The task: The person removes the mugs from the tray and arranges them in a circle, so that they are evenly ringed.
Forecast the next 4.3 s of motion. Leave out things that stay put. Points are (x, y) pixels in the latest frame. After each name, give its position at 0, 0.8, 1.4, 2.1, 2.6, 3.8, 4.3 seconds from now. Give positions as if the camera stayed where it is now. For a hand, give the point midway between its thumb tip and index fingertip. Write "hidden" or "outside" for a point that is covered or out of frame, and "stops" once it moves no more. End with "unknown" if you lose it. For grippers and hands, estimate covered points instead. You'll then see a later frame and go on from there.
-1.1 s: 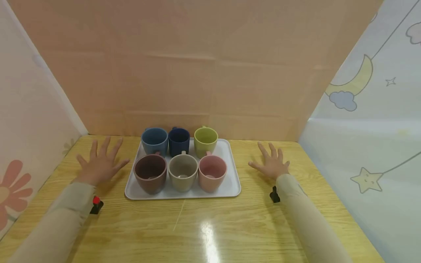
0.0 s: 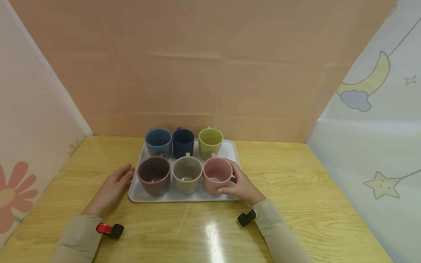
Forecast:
pink mug: (217, 175) (221, 175) (243, 164) (274, 146) (278, 144) stops
right hand: (222, 176) (226, 176) (250, 164) (282, 143) (286, 141) (286, 133) (233, 136)

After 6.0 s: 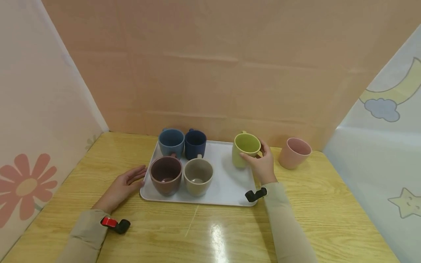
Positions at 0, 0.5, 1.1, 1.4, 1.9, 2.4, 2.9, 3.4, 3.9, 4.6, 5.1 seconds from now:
yellow-green mug: (246, 150) (265, 152) (272, 156) (274, 157) stops
beige mug: (198, 176) (198, 176) (198, 176) (198, 176) (198, 176) (198, 176) (198, 176) (198, 176) (198, 176) (199, 175) (214, 167)
right hand: (252, 145) (272, 148) (281, 150) (283, 151) (283, 155) (285, 146) (245, 152) (214, 168) (203, 175) (204, 174) (220, 166)

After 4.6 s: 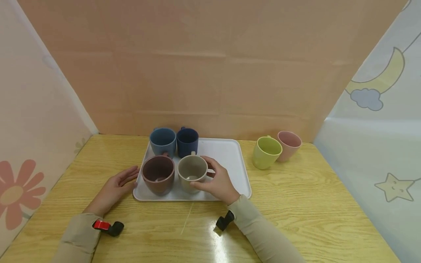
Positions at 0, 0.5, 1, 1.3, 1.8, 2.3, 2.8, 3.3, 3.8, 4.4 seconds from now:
beige mug: (193, 172) (206, 164) (234, 166) (257, 165) (288, 171) (304, 167) (305, 165) stops
right hand: (197, 171) (212, 162) (243, 165) (268, 165) (301, 170) (318, 165) (320, 163) (320, 161) (326, 155) (275, 150)

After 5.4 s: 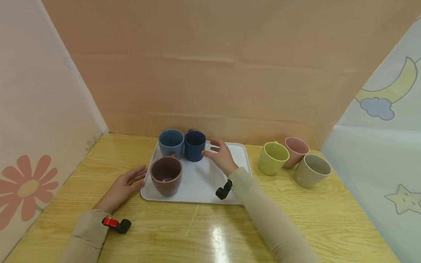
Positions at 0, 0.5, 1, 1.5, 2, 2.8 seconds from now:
navy blue mug: (195, 145) (195, 145) (196, 146) (200, 150) (213, 158) (249, 175)
right hand: (209, 146) (198, 139) (196, 139) (202, 144) (215, 152) (256, 168)

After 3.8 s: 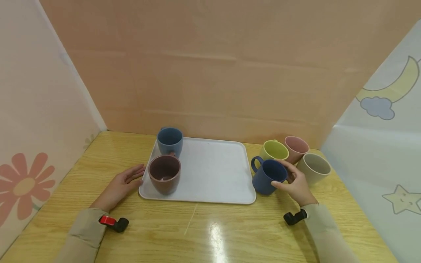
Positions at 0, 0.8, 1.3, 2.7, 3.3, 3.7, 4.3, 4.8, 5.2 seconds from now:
brown mug: (164, 174) (164, 174) (164, 174) (164, 174) (165, 173) (164, 174) (170, 175) (191, 178) (215, 178)
right hand: (279, 172) (281, 173) (277, 171) (202, 174) (170, 172) (167, 173) (172, 175) (193, 178) (219, 180)

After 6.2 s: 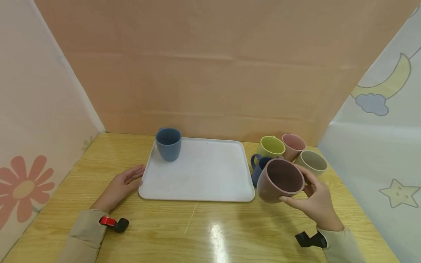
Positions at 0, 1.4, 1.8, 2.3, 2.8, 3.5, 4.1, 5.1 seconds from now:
brown mug: (281, 180) (292, 190) stops
right hand: (292, 185) (304, 192) (304, 191) (310, 183) (311, 165) (220, 156) (179, 145) (171, 140)

